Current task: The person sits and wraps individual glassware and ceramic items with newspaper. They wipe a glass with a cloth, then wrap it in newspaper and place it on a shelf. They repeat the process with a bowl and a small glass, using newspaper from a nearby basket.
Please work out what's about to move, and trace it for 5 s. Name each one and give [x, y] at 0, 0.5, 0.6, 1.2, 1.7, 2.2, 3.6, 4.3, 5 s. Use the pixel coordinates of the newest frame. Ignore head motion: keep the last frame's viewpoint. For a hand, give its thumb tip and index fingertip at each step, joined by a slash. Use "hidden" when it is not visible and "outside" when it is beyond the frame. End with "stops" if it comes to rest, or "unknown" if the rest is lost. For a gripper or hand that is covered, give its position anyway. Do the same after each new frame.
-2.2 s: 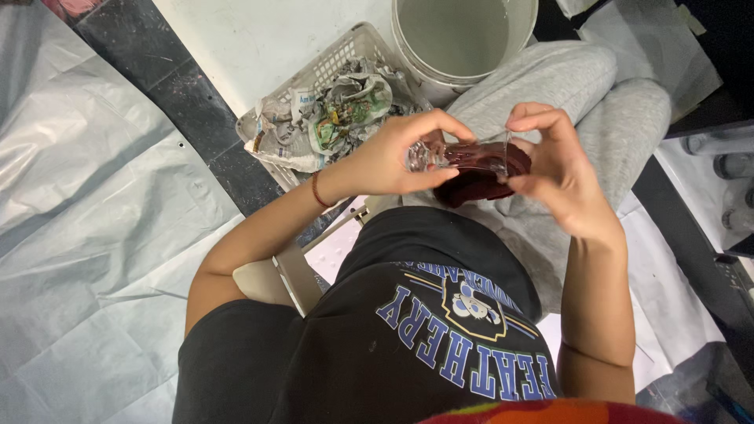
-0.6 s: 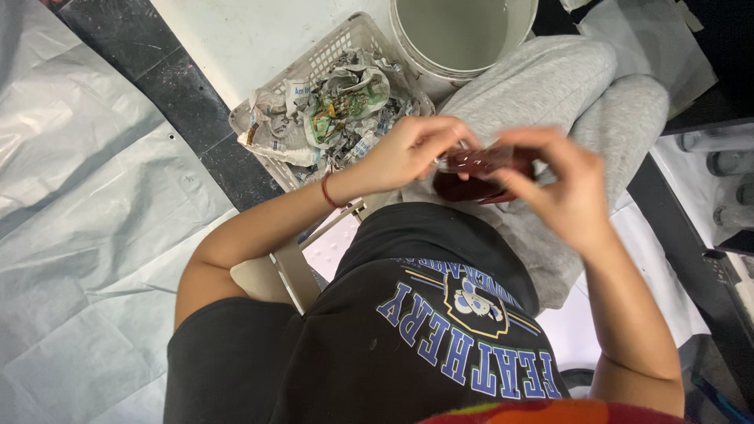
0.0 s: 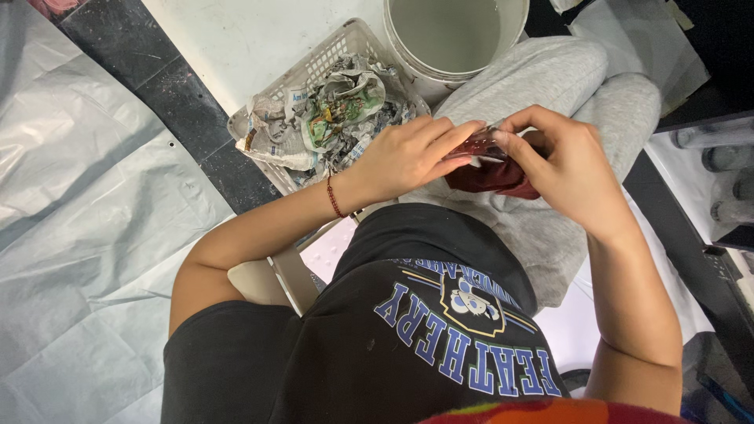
small clear stemmed glass: [477, 144] [475, 125] [474, 121] [471, 145] [457, 76] [462, 117] [464, 172] [475, 159] [494, 187]
maroon cloth: [495, 174] [586, 159] [621, 134] [481, 176] [490, 136] [452, 160] [475, 200] [482, 190] [474, 225]
left hand: [466, 165]/[480, 121] [467, 152]/[481, 112] [466, 149]/[479, 108] [462, 164]/[477, 126] [440, 113]/[451, 70] [467, 162]/[484, 103] [463, 181]/[490, 121] [476, 178]/[492, 127] [496, 212]/[507, 194]
right hand: [503, 141]/[506, 139] [672, 107]/[624, 94] [676, 123]/[668, 92] [507, 112]/[495, 130] [507, 154]/[533, 89] [447, 157]/[502, 98] [506, 148]/[448, 135] [483, 164]/[478, 131] [464, 211]/[474, 183]

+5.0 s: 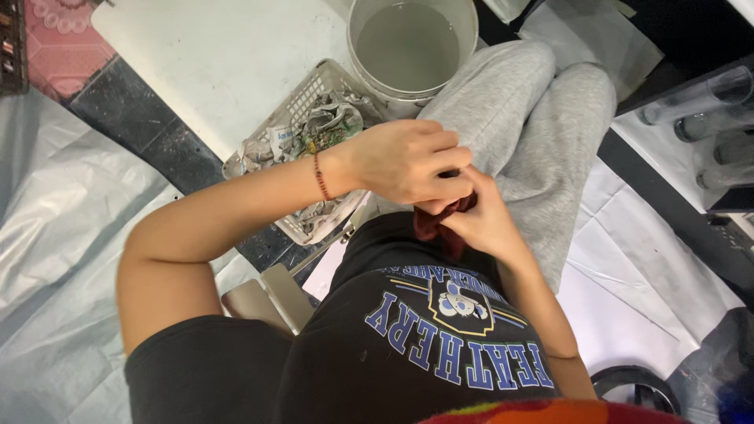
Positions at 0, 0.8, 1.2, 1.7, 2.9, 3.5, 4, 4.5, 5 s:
small clear stemmed glass: [450, 179] [523, 192] [554, 198] [554, 233] [575, 242] [631, 271] [632, 275] [636, 285] [641, 261]
maroon cloth: [445, 219] [520, 222] [558, 225] [549, 260] [555, 274] [631, 280] [592, 274] [666, 289] [667, 343]
left hand: [452, 202]/[456, 184] [547, 182]/[545, 170] [572, 173]/[567, 168] [570, 223]/[565, 218] [604, 222]/[593, 214] [635, 284]/[672, 271] [636, 304]/[684, 278] [615, 307]/[666, 287] [625, 284]/[684, 259]
right hand: [433, 208]/[436, 180] [549, 200]/[517, 188] [535, 224]/[597, 211] [592, 260]/[555, 238] [617, 285]/[588, 246] [646, 306]/[655, 263] [668, 284]/[631, 251] [695, 313]/[688, 293] [700, 364]/[717, 359]

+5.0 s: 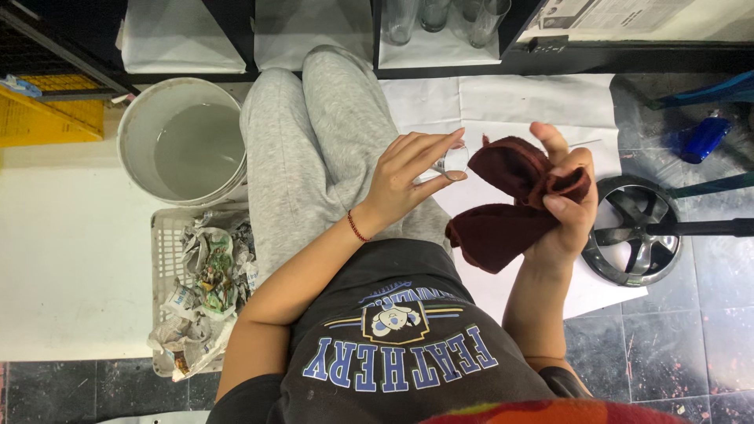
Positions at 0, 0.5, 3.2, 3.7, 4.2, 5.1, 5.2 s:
maroon cloth: [516, 203] [457, 203] hidden [255, 67] [174, 122] [73, 190] [73, 190]
right hand: [545, 197]/[555, 177] [474, 208]/[459, 170] unknown

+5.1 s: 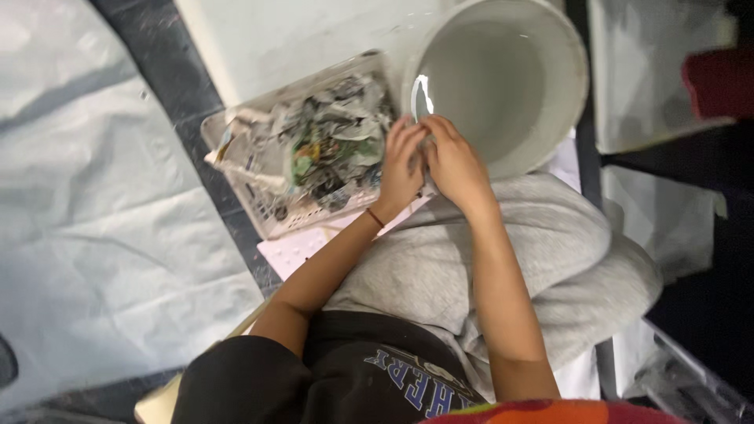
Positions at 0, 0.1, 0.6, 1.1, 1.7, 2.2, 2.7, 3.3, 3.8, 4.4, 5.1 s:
pile of crumpled newspaper: [316, 144] [316, 144] [307, 153] [313, 151] [315, 150] [307, 149] [304, 147] [302, 156] [302, 158] [309, 159] [308, 162]
left hand: [420, 154]/[421, 127] [391, 150]/[378, 123] [325, 173]/[295, 152] [316, 178]/[294, 164] [302, 165]/[277, 160] [283, 170]/[259, 165] [318, 117]/[289, 101] [335, 149]/[322, 137] [294, 153]/[255, 155] [312, 169]/[294, 149] [311, 212]/[301, 180]
right hand: [429, 146]/[426, 120] [406, 151]/[406, 124] [348, 165]/[337, 146] [335, 175]/[357, 122] [332, 171]/[353, 144] [318, 187]/[317, 179] [342, 184]/[345, 169] [336, 154]/[350, 135] [331, 181]/[319, 148] [331, 185]/[321, 148] [345, 181]/[327, 175]

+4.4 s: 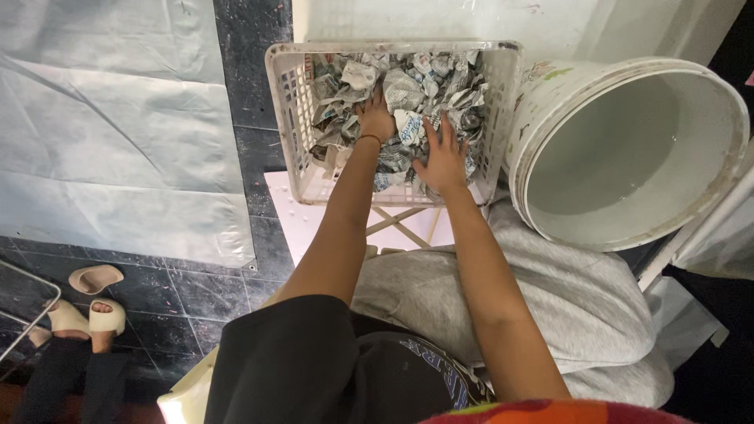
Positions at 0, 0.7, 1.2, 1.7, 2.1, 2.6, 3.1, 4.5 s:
pile of crumpled newspaper: [398, 112] [398, 118] [409, 113] [412, 162] [427, 174] [454, 166] stops
wrinkled newspaper sheet: hidden hidden hidden hidden [501, 182] [518, 164] outside outside
left hand: [389, 117]/[379, 81] [372, 179]/[377, 134] [382, 167]/[374, 142] [434, 204]/[414, 178] [470, 205]/[477, 163] [485, 170]/[481, 170] outside outside
right hand: [412, 163]/[425, 114] [426, 160]/[411, 143] [418, 169]/[415, 124] [558, 287]/[566, 263] [608, 300]/[618, 282] [578, 281]/[612, 256] outside outside

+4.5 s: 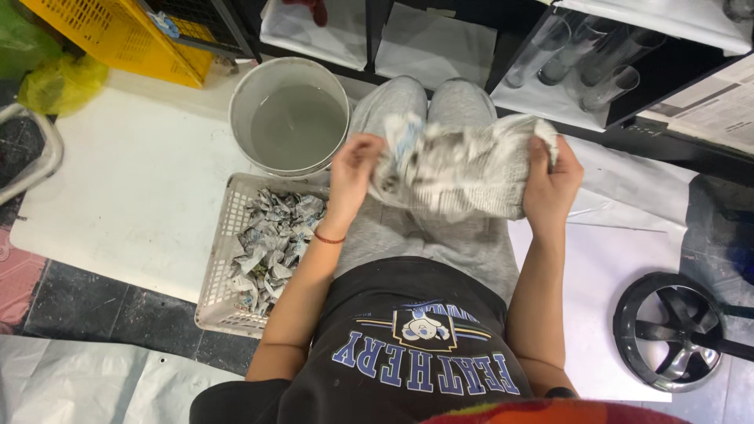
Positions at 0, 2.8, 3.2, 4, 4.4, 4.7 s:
wrinkled newspaper sheet: [462, 167] hidden [532, 133] [460, 107] [463, 138] [457, 129]
tall clear drinking glass: hidden hidden [609, 179] [462, 163] [472, 163] [471, 157]

